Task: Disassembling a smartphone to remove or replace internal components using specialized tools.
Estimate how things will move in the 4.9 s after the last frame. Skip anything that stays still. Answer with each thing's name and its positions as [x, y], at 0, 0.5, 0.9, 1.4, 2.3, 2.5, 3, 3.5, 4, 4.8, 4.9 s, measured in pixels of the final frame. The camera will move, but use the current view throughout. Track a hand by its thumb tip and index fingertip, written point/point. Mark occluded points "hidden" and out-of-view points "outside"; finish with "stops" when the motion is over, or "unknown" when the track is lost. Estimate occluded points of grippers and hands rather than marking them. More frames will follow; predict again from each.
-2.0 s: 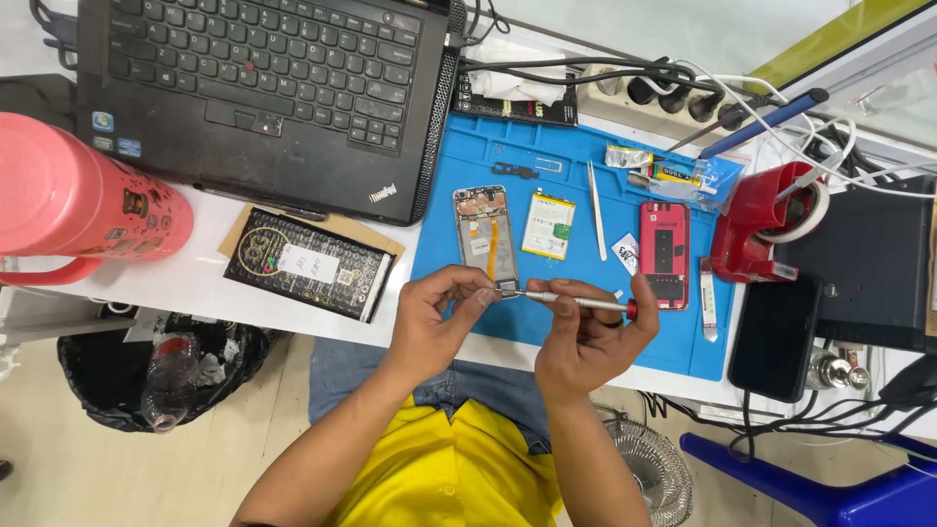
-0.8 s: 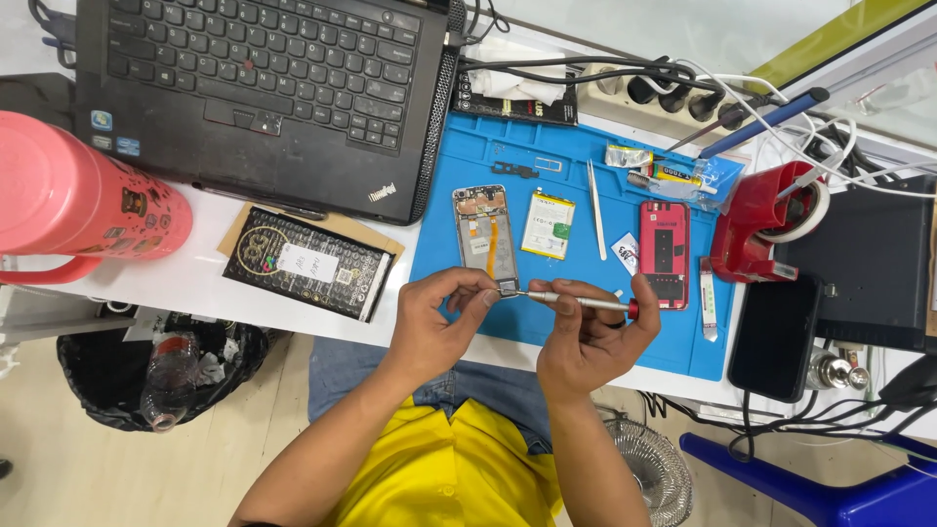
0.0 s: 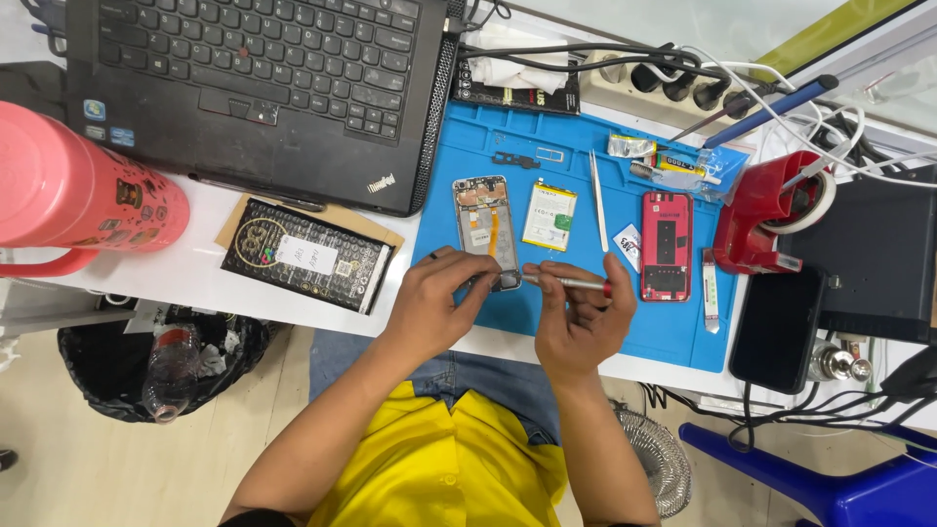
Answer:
silver precision screwdriver with red cap: [567, 283] [542, 281] [536, 282] hidden hidden hidden hidden hidden [568, 236] [556, 123] [557, 122]
left hand: [489, 272]/[502, 265] [480, 284]/[497, 273] [476, 284]/[492, 272] [463, 286]/[479, 277] stops
right hand: [550, 278]/[614, 255] [529, 280]/[563, 258] [524, 279]/[557, 255] [501, 274]/[505, 236] [503, 270]/[502, 239] [496, 267]/[501, 231] [502, 263]/[519, 227] [502, 266]/[509, 234] [555, 236]/[598, 200] [557, 125]/[594, 84] [558, 125]/[594, 83]

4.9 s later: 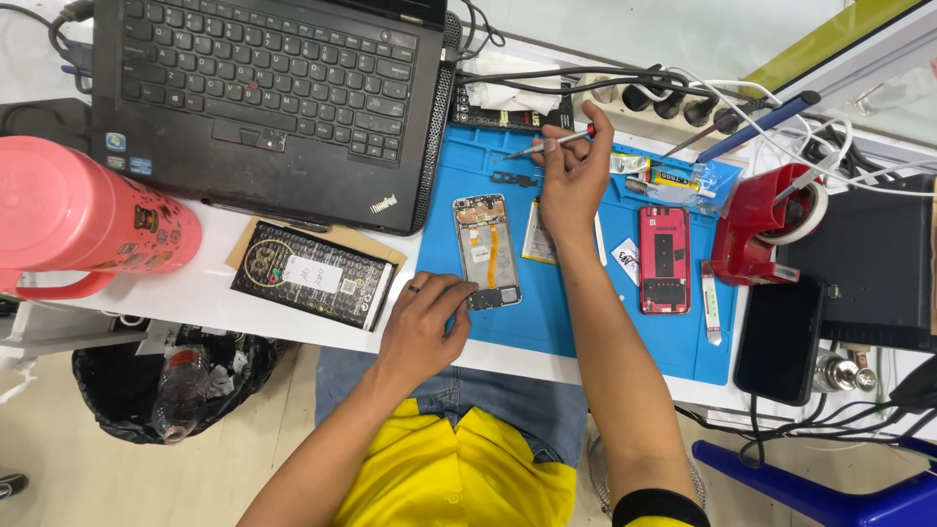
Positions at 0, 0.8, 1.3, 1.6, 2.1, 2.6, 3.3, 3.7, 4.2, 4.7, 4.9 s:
silver precision screwdriver with red cap: [553, 142] [534, 222] [530, 224] [527, 225] [527, 231] [526, 237] [522, 245] [514, 253] [518, 250] [514, 255] [512, 256]
left hand: [462, 300]/[478, 288] [478, 255]/[483, 238] [478, 254]/[482, 248] [473, 252]/[469, 250] [474, 255]/[466, 257] stops
right hand: [554, 144]/[587, 105] [543, 214]/[569, 179] [533, 217]/[562, 180] [536, 218]/[570, 178] [528, 230]/[568, 186] [526, 236]/[567, 194] [521, 246]/[559, 205] [514, 255]/[542, 212] [520, 253]/[548, 210] [510, 258]/[541, 224] [512, 259]/[541, 225]

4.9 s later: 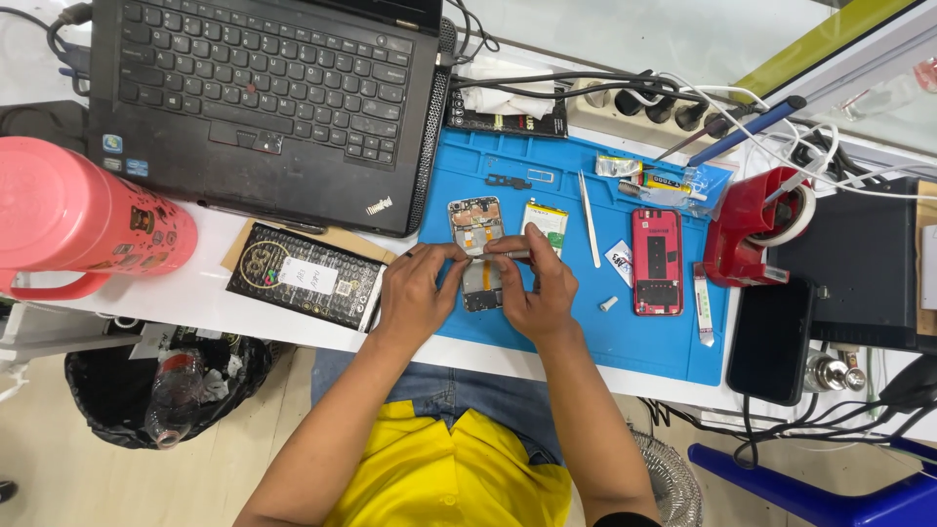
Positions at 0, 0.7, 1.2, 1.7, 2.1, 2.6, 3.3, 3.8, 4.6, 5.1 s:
silver precision screwdriver with red cap: [507, 255] [505, 256] [508, 284] [503, 285] hidden hidden hidden hidden hidden hidden
left hand: [463, 258]/[463, 258] [467, 262]/[470, 263] [462, 289]/[481, 289] [460, 284]/[477, 284] [463, 277]/[476, 274] stops
right hand: [506, 258]/[534, 224] [504, 257]/[526, 226] [506, 290]/[518, 263] [502, 288]/[508, 264] [481, 290]/[485, 260] [482, 288]/[491, 269] [482, 289]/[474, 266] [486, 285]/[487, 269] stops

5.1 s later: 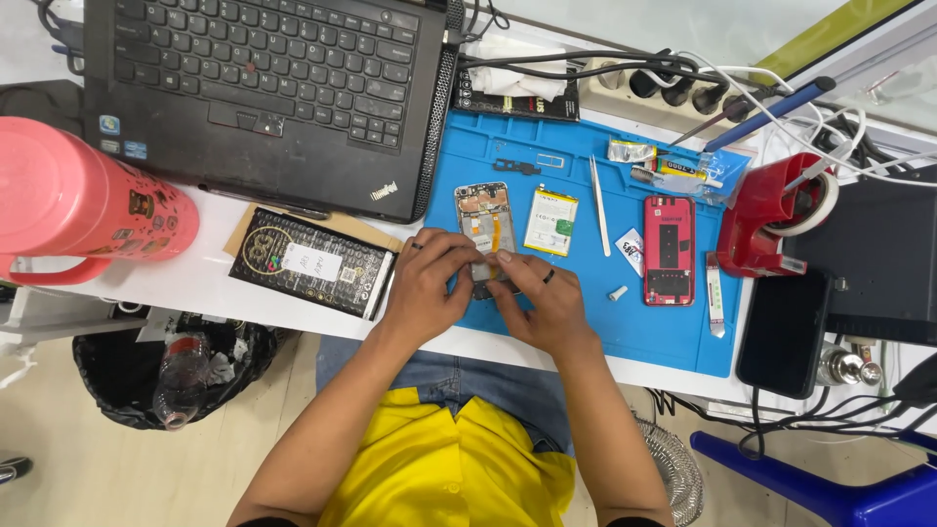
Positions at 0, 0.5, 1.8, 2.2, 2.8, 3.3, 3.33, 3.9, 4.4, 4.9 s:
silver precision screwdriver with red cap: hidden [603, 195] [558, 171] [524, 219] [521, 226] [508, 257] [508, 256] [519, 263] [498, 275] hidden
left hand: [464, 261]/[482, 261] [465, 262]/[480, 261] [469, 255]/[475, 244] [473, 252]/[473, 235] [466, 249]/[468, 245] [472, 256]/[471, 253] [472, 257]/[471, 255] [460, 274]/[480, 273] [455, 284]/[472, 281] [454, 283]/[472, 280]
right hand: [492, 278]/[493, 253] [604, 188]/[670, 155] [557, 173]/[600, 131] [530, 217]/[561, 176] [527, 227]/[564, 183] [499, 259]/[523, 231] [499, 260]/[523, 233] [513, 265]/[536, 230] [496, 280]/[502, 248] [492, 281]/[495, 253]

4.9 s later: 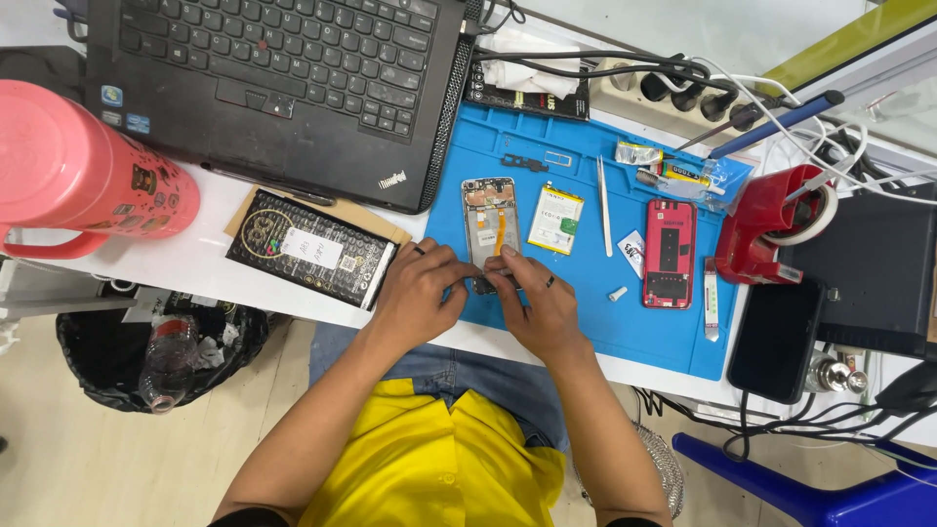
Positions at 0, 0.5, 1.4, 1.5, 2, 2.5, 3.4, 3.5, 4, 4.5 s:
left hand: [459, 276]/[477, 274] [456, 272]/[476, 265] [454, 264]/[475, 253] stops
right hand: [496, 275]/[503, 247] [490, 281]/[487, 243] [475, 281]/[467, 254] [476, 280]/[478, 261] [477, 276]/[466, 256] [481, 280]/[469, 254] [566, 119]/[596, 71] stops

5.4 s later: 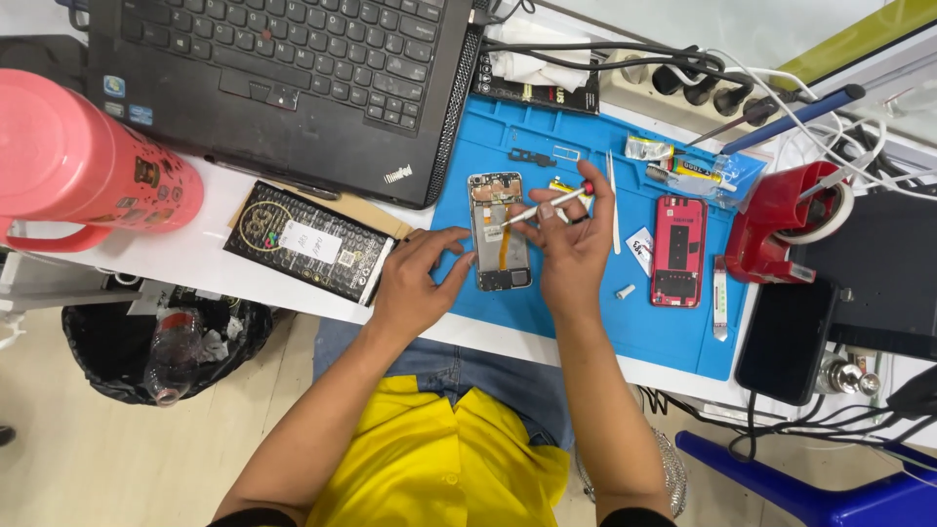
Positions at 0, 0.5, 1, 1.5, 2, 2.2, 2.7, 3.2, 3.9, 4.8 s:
silver precision screwdriver with red cap: [542, 208] [533, 228] [534, 247] [531, 250] [530, 278] [522, 286] hidden hidden hidden [586, 152]
left hand: [470, 252]/[471, 233] [471, 254]/[476, 247] [469, 255]/[476, 249] [470, 256]/[477, 252] [478, 278]/[490, 275] [466, 286]/[484, 283] [459, 276]/[482, 275] [454, 264]/[477, 258] stops
right hand: [545, 207]/[586, 165] [536, 229]/[573, 189] [534, 252]/[584, 217] [532, 255]/[578, 221] [518, 281]/[547, 258] [509, 289]/[533, 265] [500, 289]/[511, 264] [487, 279]/[494, 257] [483, 281]/[466, 249] [581, 152]/[627, 103]

